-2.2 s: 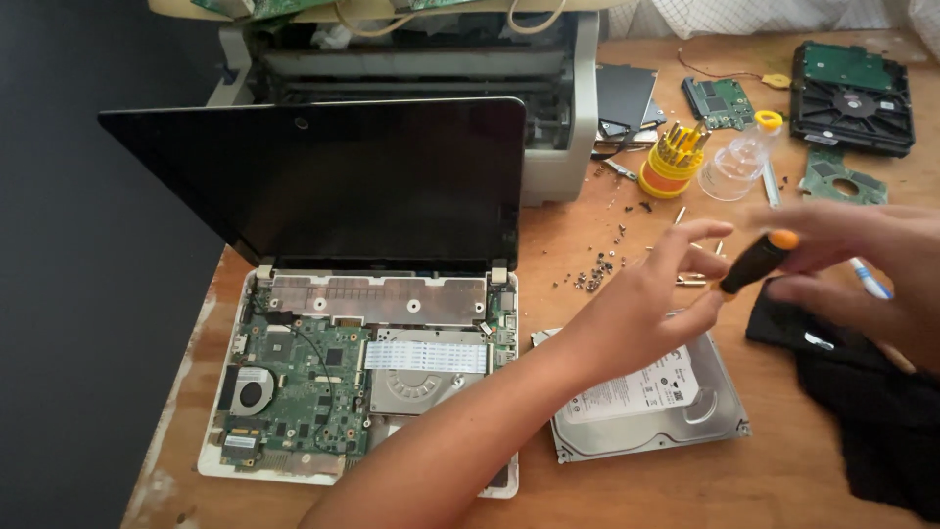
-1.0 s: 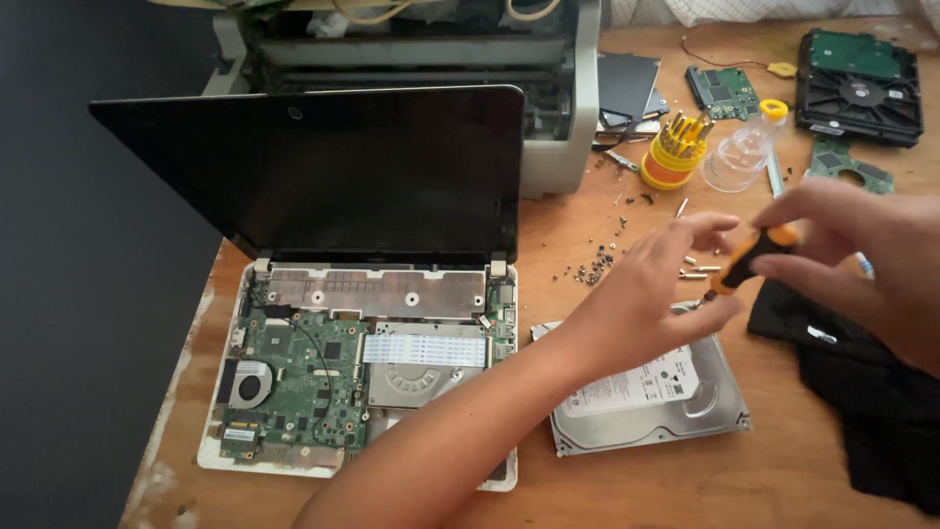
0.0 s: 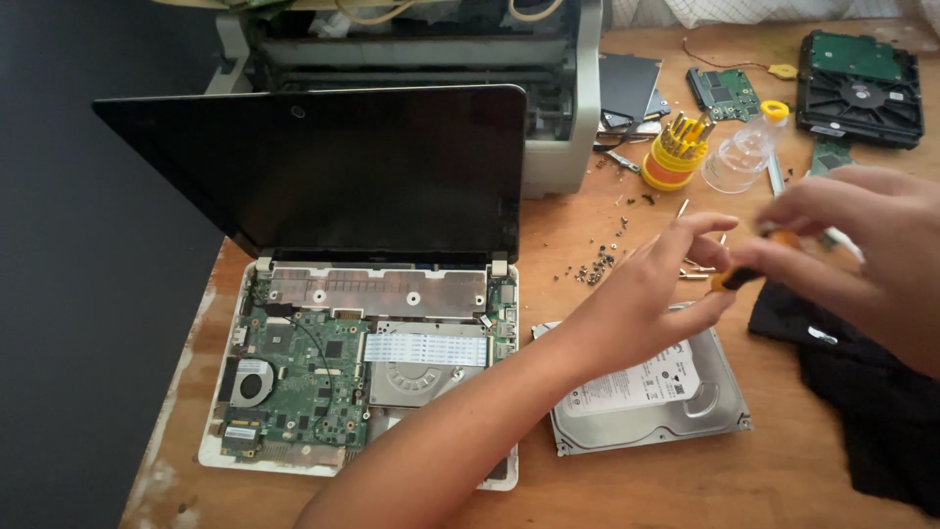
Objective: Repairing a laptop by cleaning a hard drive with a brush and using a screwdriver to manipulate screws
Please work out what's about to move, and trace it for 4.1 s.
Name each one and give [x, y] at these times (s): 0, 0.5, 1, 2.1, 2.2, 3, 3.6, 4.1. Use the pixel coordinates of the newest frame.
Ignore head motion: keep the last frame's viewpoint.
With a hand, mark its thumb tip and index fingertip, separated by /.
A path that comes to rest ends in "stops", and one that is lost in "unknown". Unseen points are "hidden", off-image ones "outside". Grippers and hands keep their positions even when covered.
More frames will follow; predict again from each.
right hand: [744, 249]/[758, 233] [771, 267]/[742, 248] [760, 278]/[738, 217] [752, 272]/[770, 241] [764, 280]/[749, 224] [766, 268]/[750, 216] [750, 267]/[745, 223] [732, 263]/[743, 242]

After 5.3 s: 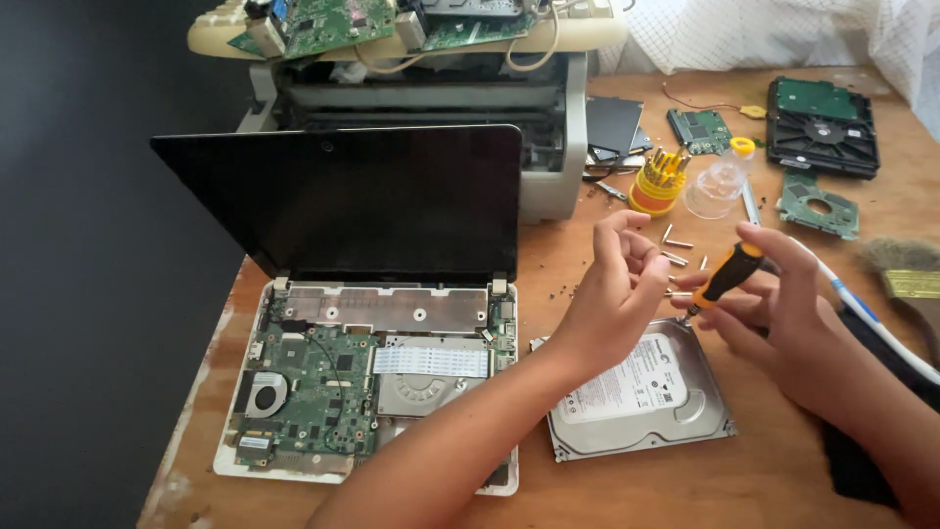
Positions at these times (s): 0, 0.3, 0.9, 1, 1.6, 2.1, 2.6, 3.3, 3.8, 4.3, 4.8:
black and orange screwdriver: [728, 275] [732, 273] [727, 273] [734, 259] [775, 260] [609, 283] [631, 262] [781, 409] [766, 440] [767, 439] [877, 320]
silver hard drive with white label: [633, 389] [633, 389] [633, 389] [633, 389] [633, 396] [624, 388] [618, 380] [618, 348] stops
left hand: [658, 260]/[644, 225] [682, 274]/[688, 246] [707, 290]/[719, 250] [706, 275]/[712, 228] [679, 478]/[712, 463] [671, 469]/[691, 457] [682, 462]/[690, 455] [660, 431]/[678, 412] [657, 433]/[675, 413] [656, 433]/[674, 415] [657, 417]/[679, 395]
right hand: [711, 321]/[737, 238] [710, 323]/[756, 247] [706, 323]/[708, 281] [710, 312]/[719, 282] [733, 275]/[734, 262] [610, 291]/[599, 278] [625, 278]/[620, 269] [754, 412]/[737, 382] [738, 408]/[726, 391] [739, 404]/[727, 391] [841, 343]/[832, 295]

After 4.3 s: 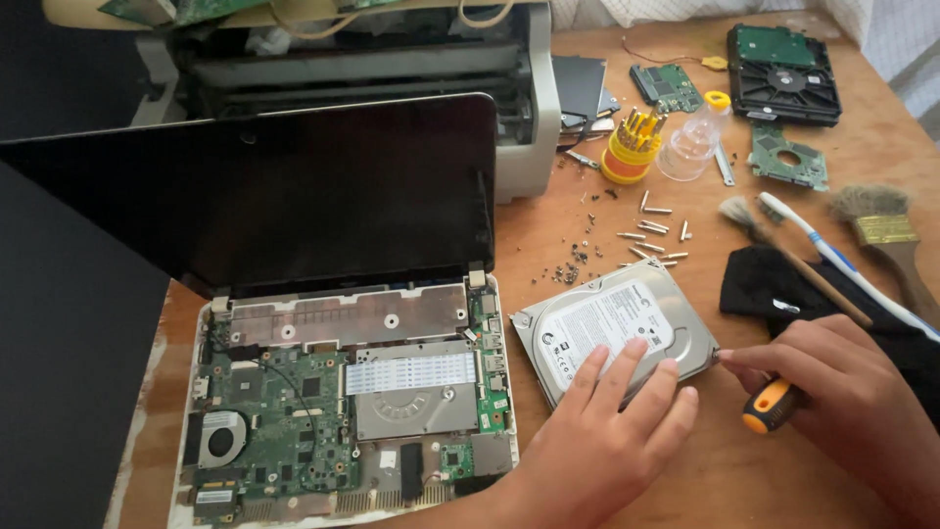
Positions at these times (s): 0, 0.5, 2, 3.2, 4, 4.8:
black and orange screwdriver: [774, 404] [889, 274] [797, 273] [784, 340] [761, 332] [752, 326]
small silver screw: [715, 353] hidden [761, 354] hidden [718, 349] [713, 352]
left hand: [670, 419]/[686, 397] [666, 399]/[688, 373] [689, 377]/[684, 348] [691, 377]/[692, 346] [692, 380]/[689, 347] [692, 370]/[693, 349]
right hand: [741, 372]/[729, 360] [852, 302]/[839, 252] [770, 298]/[840, 220] [750, 363]/[759, 358] [720, 351]/[734, 361] [713, 346]/[747, 354]

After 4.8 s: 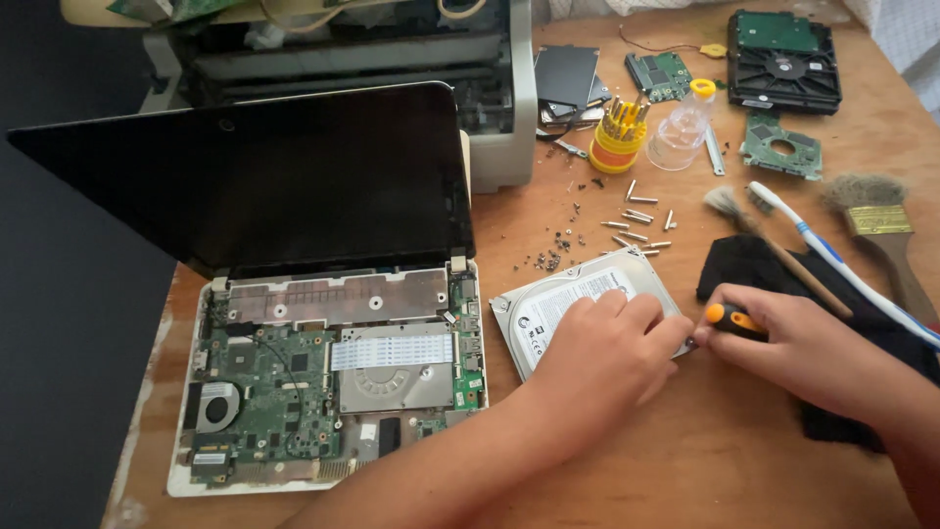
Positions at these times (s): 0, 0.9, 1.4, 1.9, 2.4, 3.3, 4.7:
black and orange screwdriver: [736, 319] [796, 275] [790, 289] [790, 284] [753, 291] [736, 318] [724, 329]
left hand: [668, 360]/[667, 339] [656, 347]/[665, 350] [656, 338]/[669, 346] [673, 351]/[677, 342] [670, 347]/[672, 345] [665, 348]/[670, 343] [645, 347]/[654, 337]
right hand: [696, 338]/[729, 347] [782, 296]/[774, 253] [760, 301]/[833, 264] [759, 296]/[832, 261] [726, 314]/[737, 292] [709, 340]/[748, 345] [702, 347]/[707, 342]

